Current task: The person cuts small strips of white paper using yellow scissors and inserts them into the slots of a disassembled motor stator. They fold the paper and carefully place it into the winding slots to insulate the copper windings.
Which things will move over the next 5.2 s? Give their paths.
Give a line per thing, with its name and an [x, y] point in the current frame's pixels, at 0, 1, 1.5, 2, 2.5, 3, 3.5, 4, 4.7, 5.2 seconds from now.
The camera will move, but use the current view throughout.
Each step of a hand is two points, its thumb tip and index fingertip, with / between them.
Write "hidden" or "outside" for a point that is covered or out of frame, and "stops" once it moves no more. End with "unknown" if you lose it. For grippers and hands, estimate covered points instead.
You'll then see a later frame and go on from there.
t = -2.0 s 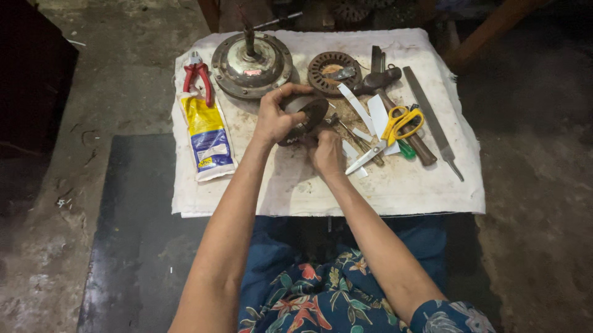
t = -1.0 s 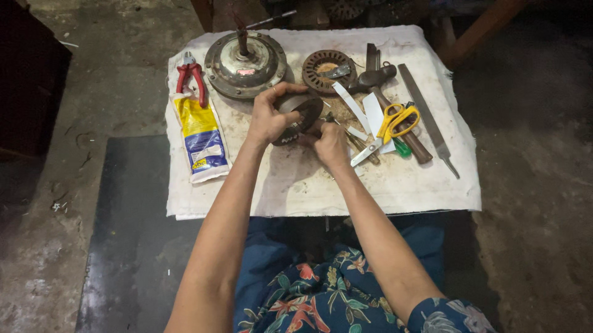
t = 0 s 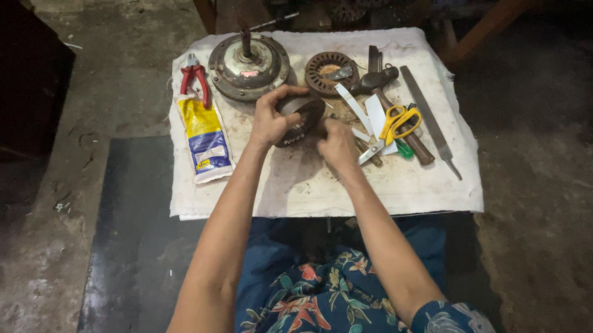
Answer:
thin metal tool with brown handle: [358, 142] [326, 141] [320, 149] [316, 147] [313, 146] [309, 145] [344, 133] [320, 131] [320, 128] [324, 125]
right hand: [323, 137]/[322, 129] [329, 143]/[327, 137] [323, 153]/[321, 146] [315, 149]/[314, 139] [321, 151]/[317, 137] [308, 153]/[311, 156] [326, 146]/[334, 137] [304, 143]/[306, 134] [311, 140]/[310, 131] [303, 138]/[322, 112]

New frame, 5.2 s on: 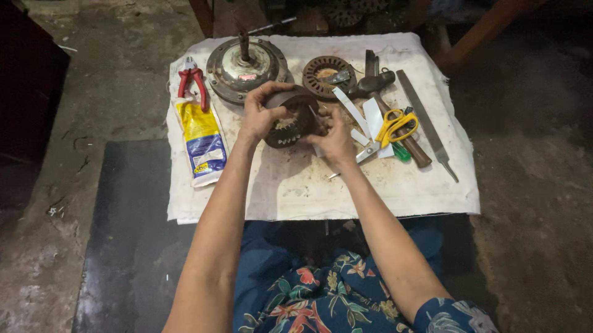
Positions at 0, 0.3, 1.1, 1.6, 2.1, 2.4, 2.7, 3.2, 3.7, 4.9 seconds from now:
thin metal tool with brown handle: [320, 124] [320, 128] hidden hidden hidden hidden [336, 114] [322, 139] [325, 142] [311, 140]
left hand: [287, 115]/[292, 88] [286, 113]/[291, 88] [287, 117]/[293, 91] [289, 118]/[296, 92] [294, 124]/[301, 95] [299, 126]/[303, 90] [287, 130]/[307, 99] [276, 96]/[271, 83] [293, 109]/[291, 85] [295, 113]/[291, 91]
right hand: [299, 137]/[318, 111] [314, 132]/[322, 132] [295, 142]/[317, 105] [296, 144]/[304, 106] [296, 143]/[311, 103] [314, 141]/[323, 107] [326, 137]/[324, 108] [310, 150]/[310, 143] [324, 148]/[324, 137] [314, 155]/[308, 145]

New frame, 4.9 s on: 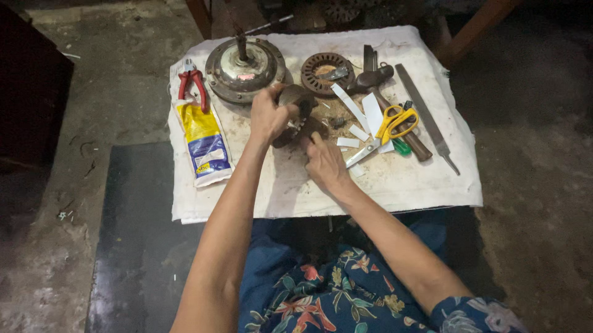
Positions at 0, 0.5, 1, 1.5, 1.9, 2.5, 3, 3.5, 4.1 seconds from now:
thin metal tool with brown handle: [310, 139] [313, 140] [316, 141] hidden hidden hidden [320, 155] [326, 151] [334, 146]
right hand: [314, 154]/[307, 144] [309, 150]/[309, 142] [324, 145]/[314, 129] [312, 153]/[304, 144] [310, 154]/[306, 148] [309, 149]/[309, 131] [311, 140]/[306, 141] [317, 134]/[324, 123] [303, 141]/[298, 136]

